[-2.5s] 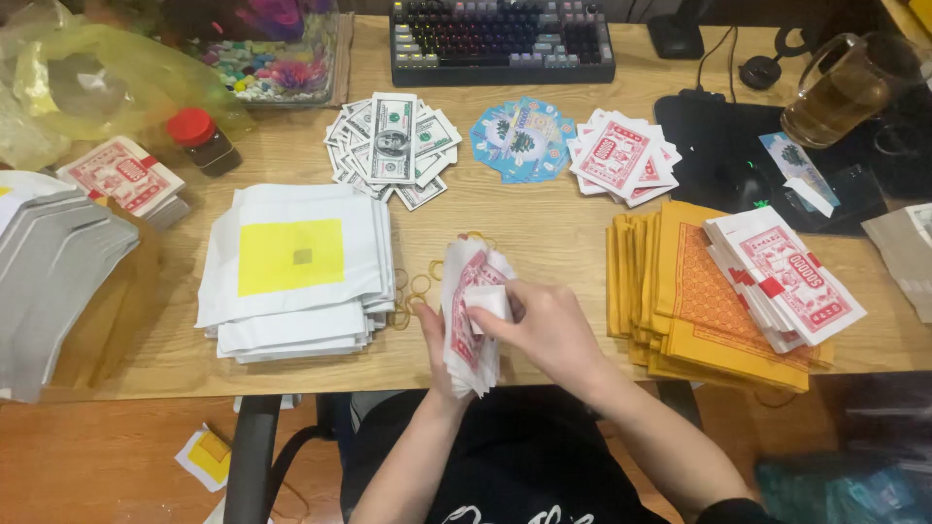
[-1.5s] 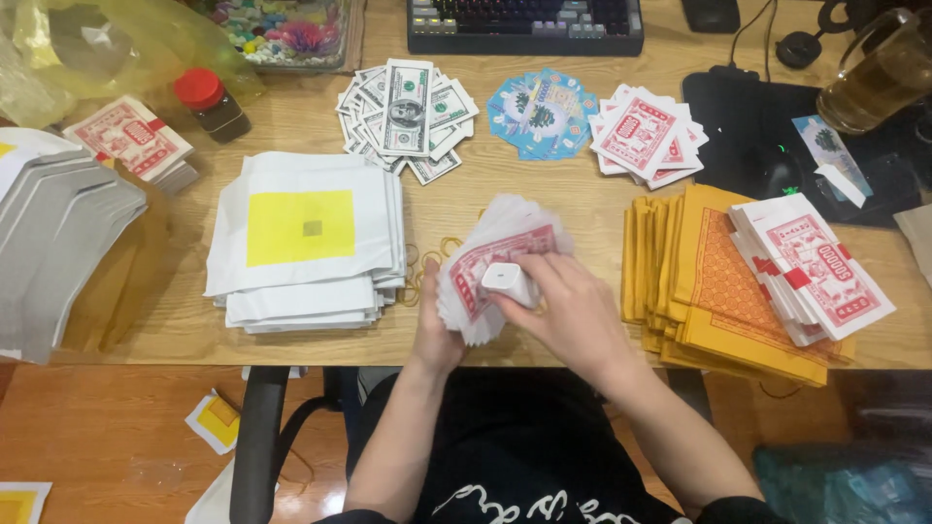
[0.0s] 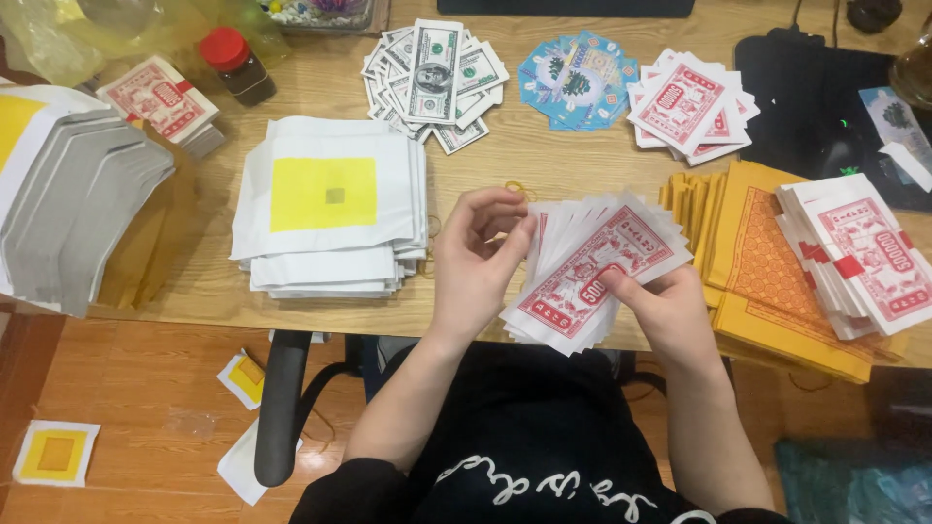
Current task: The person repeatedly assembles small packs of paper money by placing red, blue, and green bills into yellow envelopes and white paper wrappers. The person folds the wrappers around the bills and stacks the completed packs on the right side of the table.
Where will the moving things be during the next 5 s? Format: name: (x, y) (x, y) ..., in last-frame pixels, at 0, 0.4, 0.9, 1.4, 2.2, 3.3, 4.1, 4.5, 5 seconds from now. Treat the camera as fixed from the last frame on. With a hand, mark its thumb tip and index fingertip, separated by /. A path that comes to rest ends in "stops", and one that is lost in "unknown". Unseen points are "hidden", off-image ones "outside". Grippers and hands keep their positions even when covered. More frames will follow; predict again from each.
left hand: (531, 221)/(517, 196) (541, 231)/(540, 218) (551, 248)/(552, 235) (543, 228)/(547, 231) (536, 232)/(535, 226) (553, 270)/(554, 255) (552, 274)/(535, 264) (548, 256)/(536, 248) (546, 256)/(535, 251)
right hand: (597, 276)/(600, 259) (601, 282)/(604, 262) (601, 288)/(603, 268) (606, 273)/(610, 257) (607, 274)/(611, 240) (600, 287)/(607, 252) (602, 282)/(608, 261) (607, 269)/(616, 245) (611, 257)/(621, 237)

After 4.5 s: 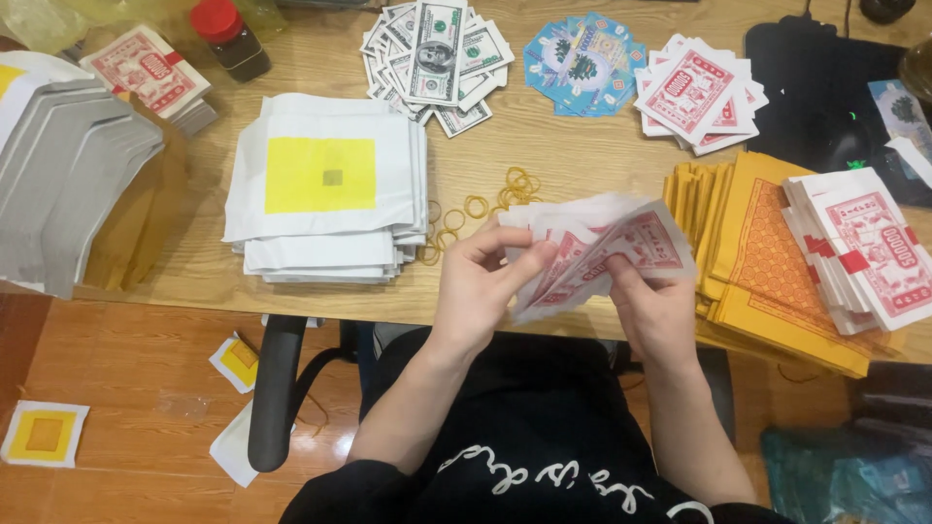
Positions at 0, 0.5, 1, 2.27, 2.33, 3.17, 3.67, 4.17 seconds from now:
batch of red and white paper notes: (600, 255) (610, 252) (618, 276) (573, 261) (573, 261) (573, 261) (581, 251) (583, 248)
batch of red and white paper notes: hidden hidden (560, 248) (502, 210) (536, 218) (728, 71) (714, 98) (714, 98)
left hand: (554, 243)/(542, 235) (552, 243)/(540, 238) (566, 249)/(524, 256) (490, 209)/(482, 199) (517, 218)/(510, 204) (532, 218)/(528, 189) (589, 308)/(587, 296) (569, 296)/(575, 282)
right hand: (611, 258)/(622, 234) (616, 246)/(628, 226) (624, 273)/(624, 261) (615, 243)/(663, 178) (612, 244)/(652, 180) (789, 56)/(804, 40) (667, 148)/(688, 183) (584, 253)/(624, 274)

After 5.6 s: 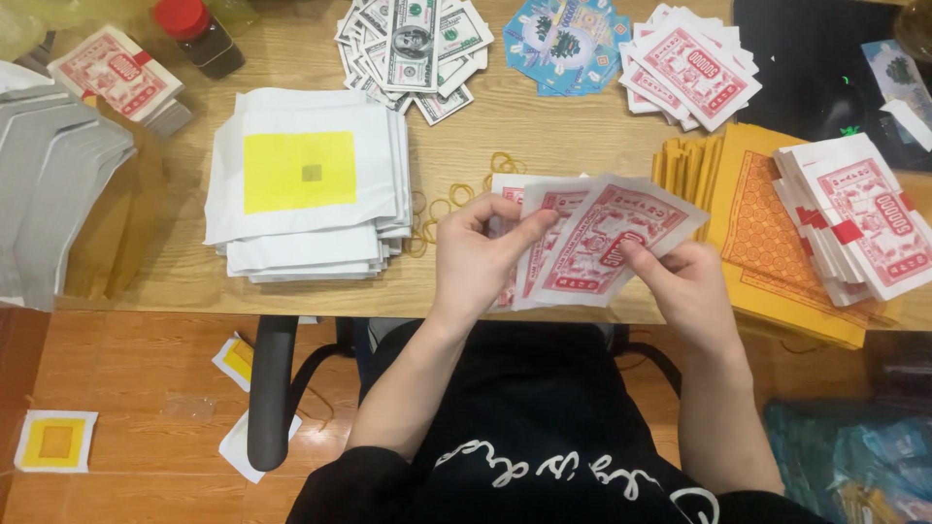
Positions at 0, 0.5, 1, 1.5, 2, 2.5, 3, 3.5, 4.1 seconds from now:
batch of red and white paper notes: (600, 242) (610, 230) (588, 229) (562, 234) (545, 242) (548, 190) (697, 69) stops
thick bundle of red notes with red band: (856, 218) (856, 218) (856, 218) (856, 218) (856, 218) (856, 218) (856, 218) (882, 183) outside
yellow paper wrapper with orange pattern: (763, 215) (763, 215) (763, 215) (763, 215) (763, 215) (763, 215) (763, 215) (763, 215) (808, 229)
left hand: (555, 219)/(532, 219) (544, 213)/(519, 217) (534, 210)/(528, 197) (543, 260)/(543, 219) (511, 232)/(521, 219) (513, 202)/(504, 176) (515, 203)/(516, 179) (784, 309)/(789, 270) (786, 274)/(778, 266)
right hand: (609, 242)/(608, 257) (628, 223)/(635, 249) (609, 220)/(614, 213) (587, 245)/(602, 227) (577, 235)/(569, 231) (591, 177)/(597, 180) (751, 40)/(782, 36) (827, 230)/(886, 153) (891, 249)/outside

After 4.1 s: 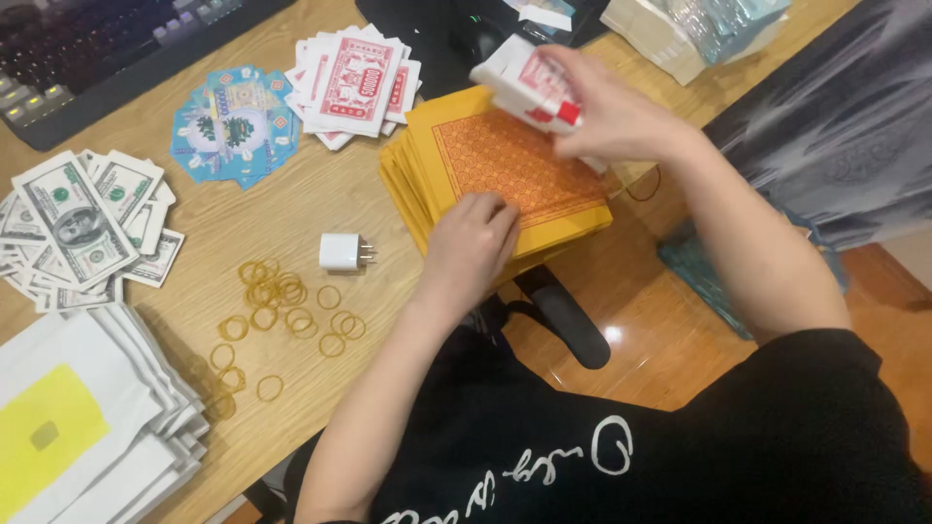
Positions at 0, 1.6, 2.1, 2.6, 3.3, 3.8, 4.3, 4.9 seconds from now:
thick bundle of red notes with red band: (533, 87) hidden hidden hidden (646, 84) stops
yellow paper wrapper with orange pattern: (510, 172) hidden hidden (471, 93) (399, 228) (394, 201) (342, 311) (299, 272)
white paper wrapper with yellow square: (32, 440) (32, 440) (48, 449) (4, 427) (300, 268) (308, 266) (365, 373) (338, 355)
left hand: (519, 218)/(510, 215) (6, 507)/(2, 485) (31, 441)/(18, 390) outside (234, 247)/(232, 252) (237, 269)/(225, 278) (301, 384)/(221, 303) (271, 390)/(262, 363)

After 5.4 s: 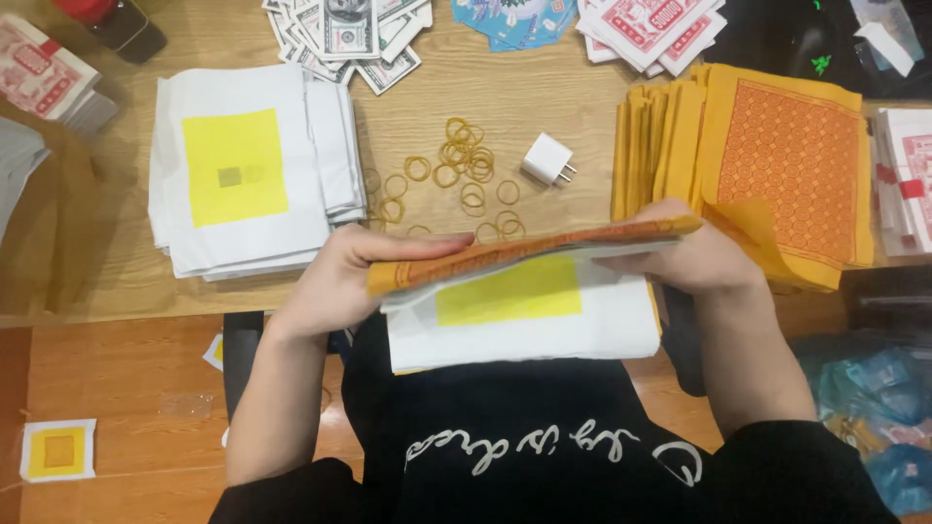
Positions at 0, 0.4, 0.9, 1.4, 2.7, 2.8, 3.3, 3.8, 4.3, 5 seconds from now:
yellow paper wrapper with orange pattern: (532, 250) (565, 234) (540, 335) (503, 217) (445, 237) (441, 232) (323, 132) (278, 199) (280, 205) (277, 98)
white paper wrapper with yellow square: (513, 298) (550, 287) (596, 340) (556, 249) (500, 266) (497, 260) hidden hidden hidden (235, 47)
blue paper banknote: (513, 12) (513, 12) (513, 12) (513, 12) outside outside (302, 84) (316, 185) (325, 201) (370, 181)
green hundred-dollar bill: (348, 17) (348, 17) (348, 17) (348, 17) (348, 17) (348, 17) (348, 17) (348, 17) outside (379, 130)
left hand: (436, 289)/(456, 252) (461, 307)/(479, 265) (530, 291)/(555, 264) (500, 190)/(478, 157) (430, 216)/(429, 216) (425, 209)/(427, 207) (332, 128)/(338, 105) (270, 203)/(263, 181) (272, 212)/(265, 192) (329, 182)/(324, 145)
right hand: (591, 261)/(574, 241) (659, 259)/(629, 244) (598, 278)/(551, 288) (540, 183)/(544, 117) outside outside (358, 95)/(307, 53) (274, 54)/(263, 20) (330, 8)/outside (405, 173)/(371, 137)

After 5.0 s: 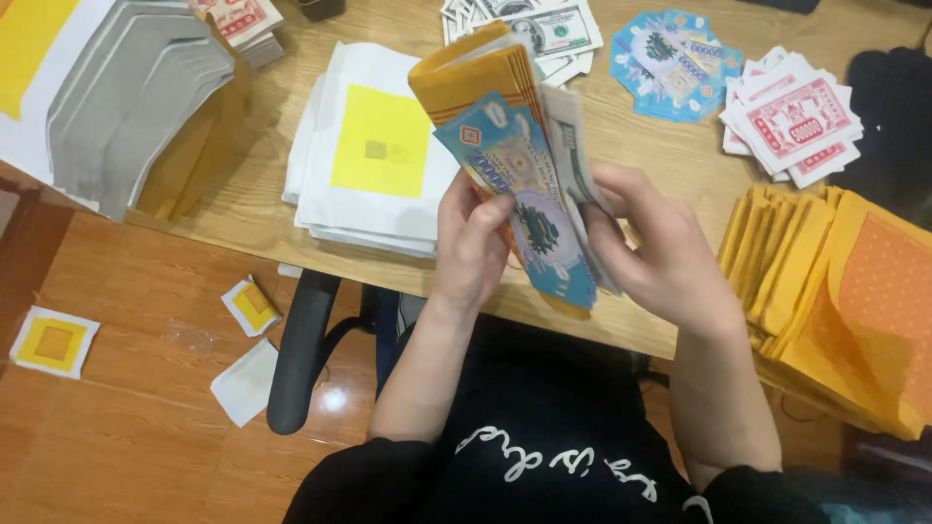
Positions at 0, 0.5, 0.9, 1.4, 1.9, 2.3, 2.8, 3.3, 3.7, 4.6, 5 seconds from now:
batch of red and white paper notes: (797, 119) (797, 119) (768, 128) (781, 111) (671, 231) (680, 245) (631, 239) (562, 266) (474, 264) (520, 277) (563, 287)
yellow paper wrapper with orange pattern: (488, 109) (540, 117) (527, 118) (524, 116) (633, 217) (645, 230) (605, 156) (556, 186) (416, 168) (504, 188) (565, 210)
white paper wrapper with yellow square: (473, 55) (520, 92) hidden hidden hidden hidden (601, 111) (557, 157) (411, 133) (501, 154) (568, 182)
blue paper banknote: (520, 204) (547, 209) (544, 202) (538, 202) (645, 168) (666, 173) (609, 182) (560, 219) (427, 200) (506, 218) (563, 238)
green hundred-dollar bill: (574, 167) (612, 246) (602, 236) (594, 238) hidden hidden hidden hidden hidden hidden hidden
left hand: (505, 197)/(506, 162) (542, 212)/(518, 160) (540, 201)/(524, 164) (532, 202)/(524, 167) (617, 209)/(622, 178) (622, 212)/(630, 187) (602, 225)/(580, 168) (533, 243)/(530, 194) (434, 232)/(443, 197) (497, 239)/(509, 209) (549, 252)/(554, 240)
right hand: (588, 214)/(576, 173) (656, 134)/(660, 88) (792, 78)/(818, 98) (814, 102)/(832, 111) (699, 270)/(716, 273) (679, 295)/(700, 309) (662, 319)/(677, 250) (632, 231)/(637, 199) (592, 176)/(590, 166) (599, 178)/(601, 172) (603, 223)/(602, 202)

